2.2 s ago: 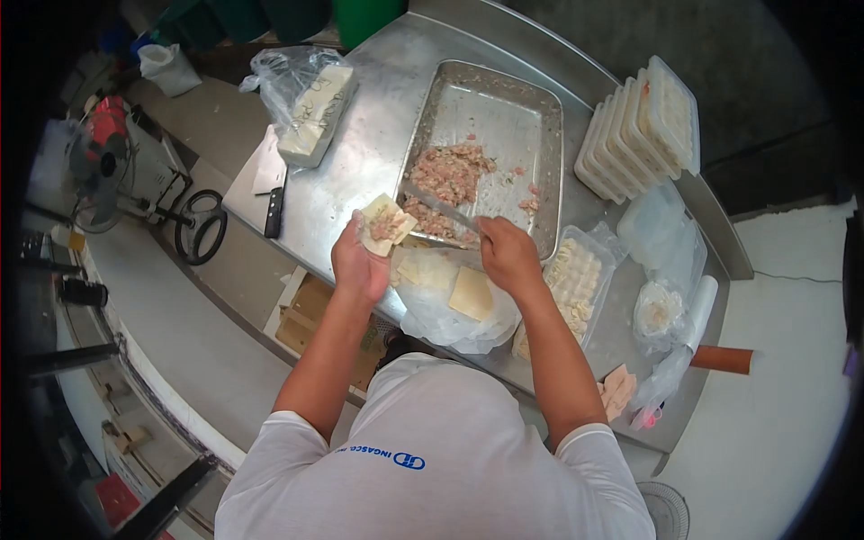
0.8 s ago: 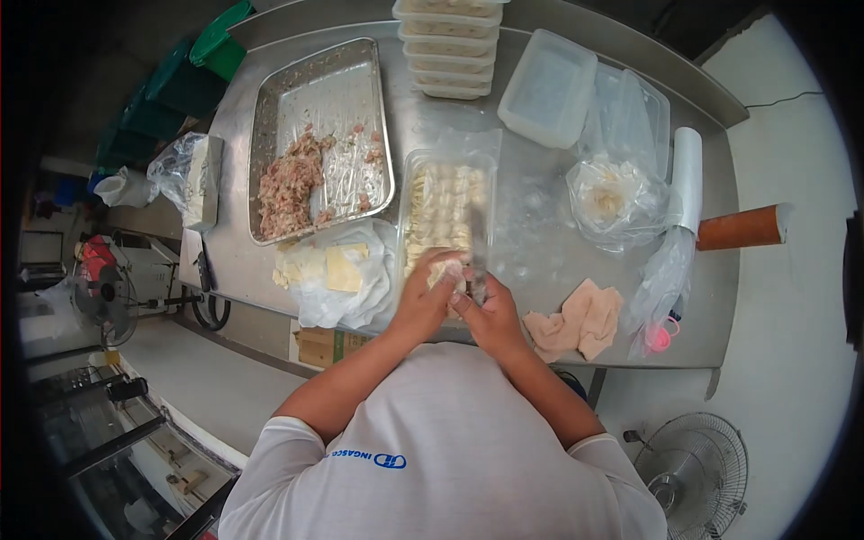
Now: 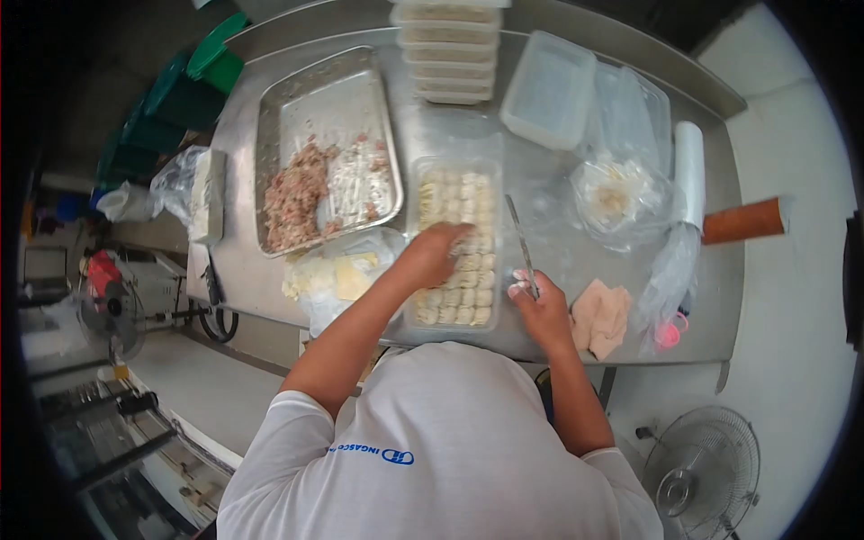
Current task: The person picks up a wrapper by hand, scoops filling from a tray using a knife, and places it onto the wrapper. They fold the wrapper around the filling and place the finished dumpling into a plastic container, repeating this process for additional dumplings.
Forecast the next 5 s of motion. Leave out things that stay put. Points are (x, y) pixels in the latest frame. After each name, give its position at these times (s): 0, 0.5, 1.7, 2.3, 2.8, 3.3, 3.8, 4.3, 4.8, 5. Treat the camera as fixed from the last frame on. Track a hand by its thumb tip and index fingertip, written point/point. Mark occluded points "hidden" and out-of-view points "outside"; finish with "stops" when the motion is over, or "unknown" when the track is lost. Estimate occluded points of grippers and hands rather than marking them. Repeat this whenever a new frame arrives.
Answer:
metal spreading knife: (522, 246) (351, 208) (334, 263) (314, 276) (376, 286) (498, 253) (504, 219) (540, 258) (424, 214) (332, 224)
dumpling wrapper: hidden (351, 267) (274, 281) (291, 270) (338, 279) (413, 260) (477, 278) (450, 238) hidden hidden
left hand: (457, 256)/(468, 226) (355, 302)/(359, 286) (253, 273)/(269, 255) (273, 257)/(287, 247) (356, 287)/(340, 261) (445, 257)/(437, 250) (484, 284)/(490, 261) (443, 249)/(453, 224) (376, 279)/(378, 254) (354, 301)/(357, 283)
right hand: (512, 287)/(518, 271) (389, 207)/(380, 200) (352, 281)/(349, 265) (355, 284)/(341, 273) (429, 292)/(414, 281) (502, 294)/(505, 286) (499, 270)/(491, 259) (527, 278)/(525, 274) (461, 245)/(458, 231) (375, 221)/(360, 212)

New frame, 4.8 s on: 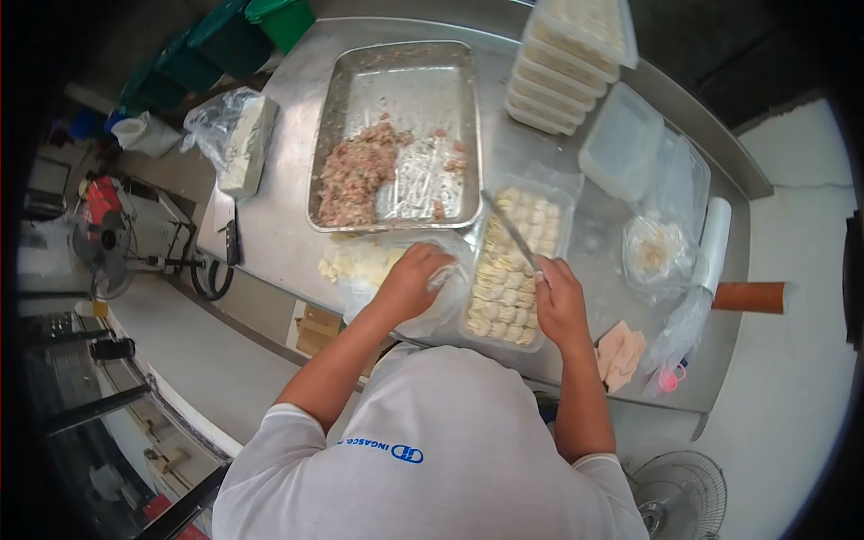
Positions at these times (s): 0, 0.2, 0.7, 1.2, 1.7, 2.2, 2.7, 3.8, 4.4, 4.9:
metal spreading knife: (513, 232) (414, 215) (379, 215) (389, 215) (347, 246) (371, 217) (359, 222) (525, 295) (563, 275) (588, 296)
dumpling wrapper: hidden (410, 269) (350, 263) (310, 262) (312, 245) (318, 261) (322, 258) (451, 282) (501, 278) (509, 257)
left hand: (441, 281)/(453, 258) (401, 296)/(410, 279) (323, 255)/(336, 243) (303, 261)/(314, 245) (281, 232)/(298, 210) (296, 250)/(310, 237) (300, 249)/(314, 236) (472, 286)/(471, 277) (496, 283)/(509, 266) (496, 266)/(516, 248)
right hand: (543, 271)/(540, 256) (466, 226)/(450, 212) (408, 209)/(396, 202) (407, 222)/(402, 213) (395, 267)/(381, 249) (410, 210)/(398, 204) (398, 216)/(387, 212) (544, 325)/(545, 314) (541, 313)/(538, 300) (579, 331)/(579, 322)

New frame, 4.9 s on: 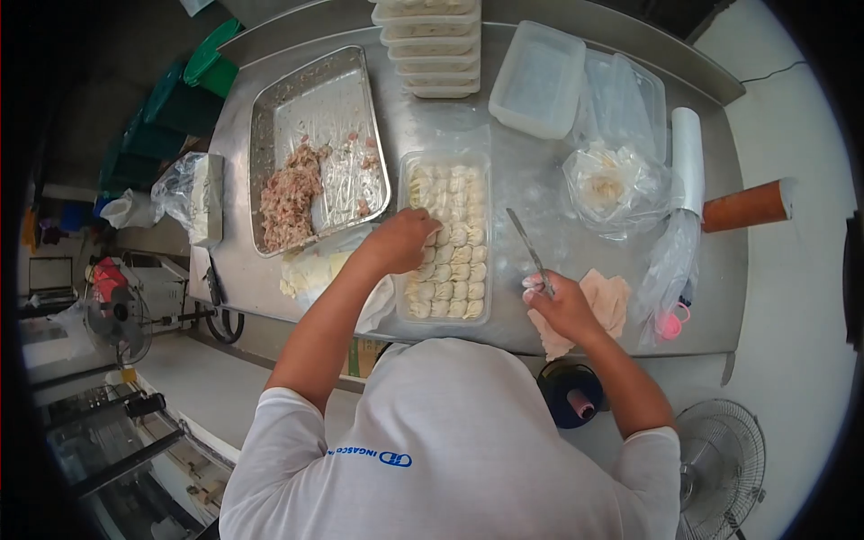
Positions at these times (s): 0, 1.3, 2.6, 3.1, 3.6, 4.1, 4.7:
metal spreading knife: (529, 251) (292, 229) (270, 255) (269, 266) (283, 234) (252, 297) (255, 429)
dumpling wrapper: hidden (349, 269) (252, 263) (246, 271) (239, 273) (237, 298) (248, 449)
left hand: (419, 246)/(438, 222) (355, 295)/(355, 279) (233, 258)/(243, 241) (230, 264)/(240, 249) (221, 269)/(231, 255) (220, 296)/(230, 281) (251, 444)/(239, 444)
right hand: (526, 292)/(528, 282) (306, 214)/(302, 212) (298, 249)/(285, 244) (297, 266)/(283, 259) (305, 230)/(299, 225) (279, 291)/(262, 287) (257, 411)/(251, 417)

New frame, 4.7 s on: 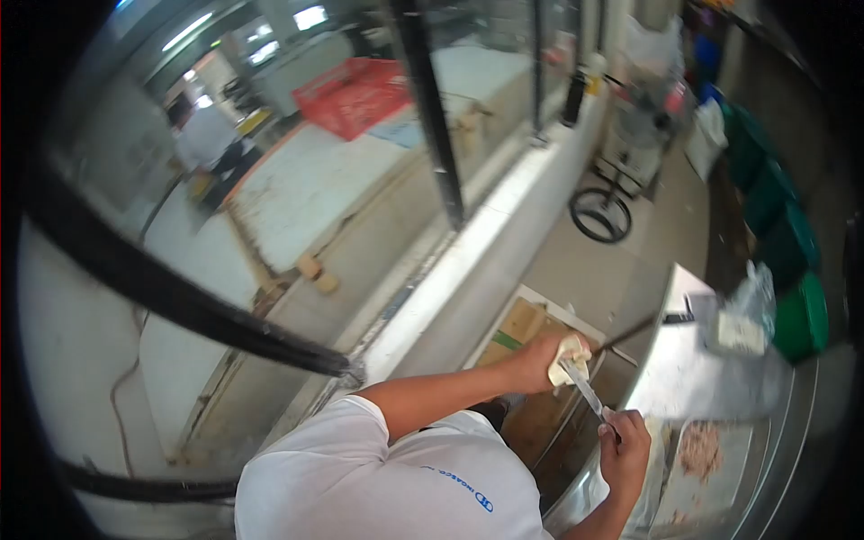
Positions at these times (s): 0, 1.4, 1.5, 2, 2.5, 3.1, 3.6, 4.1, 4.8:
metal spreading knife: (589, 393) (527, 260) (518, 253) (554, 271) (630, 423) outside outside outside (676, 485)
dumpling wrapper: (570, 360) (490, 291) (488, 291) (512, 311) (573, 441) outside outside hidden hidden
left hand: (577, 375)/(581, 350) (488, 289)/(492, 272) (483, 293)/(488, 272) (508, 316)/(520, 298) (572, 442)/(588, 441) outside outside (626, 489)/(638, 493) (613, 488)/(619, 495)
right hand: (609, 424)/(609, 413) (496, 290)/(501, 281) (495, 287)/(496, 281) (525, 304)/(525, 305) (588, 438)/(591, 430) outside outside outside (676, 508)/(678, 498)

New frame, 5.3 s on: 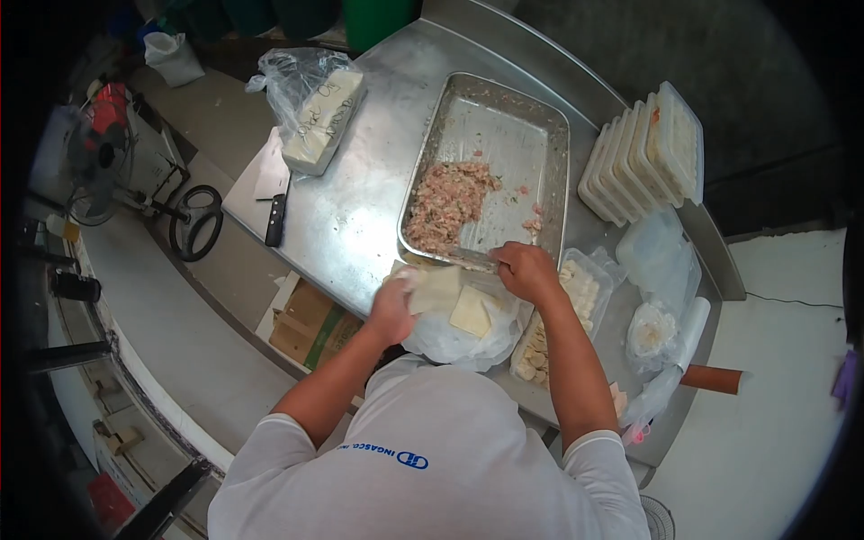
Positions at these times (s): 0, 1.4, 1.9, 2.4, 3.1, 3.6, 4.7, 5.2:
metal spreading knife: (475, 256) (490, 308) (601, 344) (614, 353) (527, 280) (485, 250) (518, 302) (587, 355)
dumpling wrapper: (435, 289) (438, 287) (566, 347) (577, 318) hidden hidden hidden hidden
dumpling wrapper: hidden hidden hidden hidden (482, 309) (438, 288) (482, 279) (548, 337)
left hand: (419, 282)/(427, 275) (445, 292)/(449, 272) (575, 345)/(575, 330) (575, 319)/(584, 311) (468, 331)/(480, 318) (428, 285)/(435, 278) (469, 266)/(482, 254) (561, 343)/(558, 336)
right hand: (507, 261)/(497, 253) (532, 333)/(526, 319) (575, 355)/(571, 346) (593, 369)/(592, 360) (560, 295)/(550, 280) (519, 261)/(509, 252) (556, 331)/(552, 316) (596, 378)/(599, 368)

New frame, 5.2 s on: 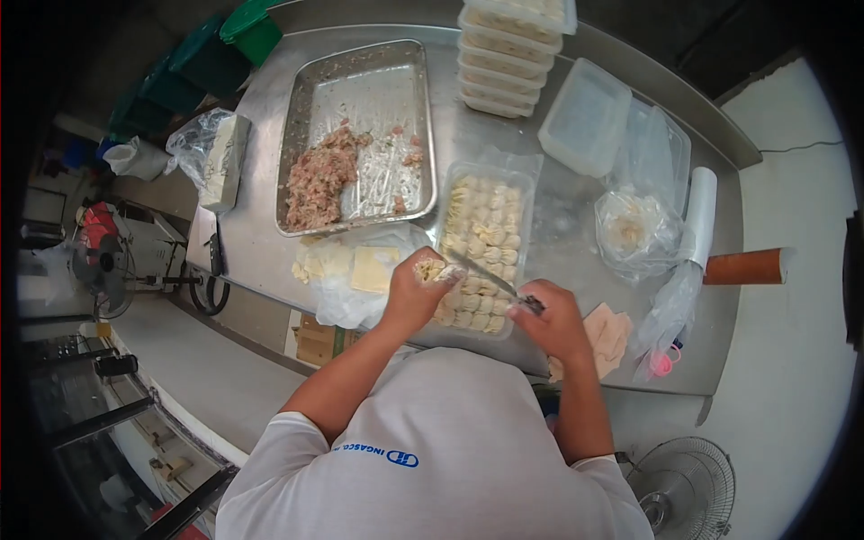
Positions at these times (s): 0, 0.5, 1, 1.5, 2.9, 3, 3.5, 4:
metal spreading knife: (493, 279) (544, 278) (553, 268) (372, 218) (324, 228) (312, 242) (396, 255) (515, 297)
dumpling wrapper: (433, 271) (499, 297) (480, 225) hidden hidden hidden hidden hidden
dumpling wrapper: hidden hidden hidden (380, 259) (292, 254) (288, 246) (349, 246) (454, 280)
left hand: (453, 273)/(450, 266) (494, 301)/(510, 280) (464, 240)/(488, 223) (373, 276)/(377, 256) (266, 247)/(286, 232) (263, 236)/(286, 220) (323, 225)/(345, 211) (461, 285)/(463, 268)
right hand: (517, 306)/(518, 292) (518, 301)/(513, 290) (530, 299)/(532, 288) (419, 212)/(402, 204) (355, 233)/(343, 222) (357, 245)/(342, 233) (448, 271)/(435, 255) (556, 313)/(550, 300)

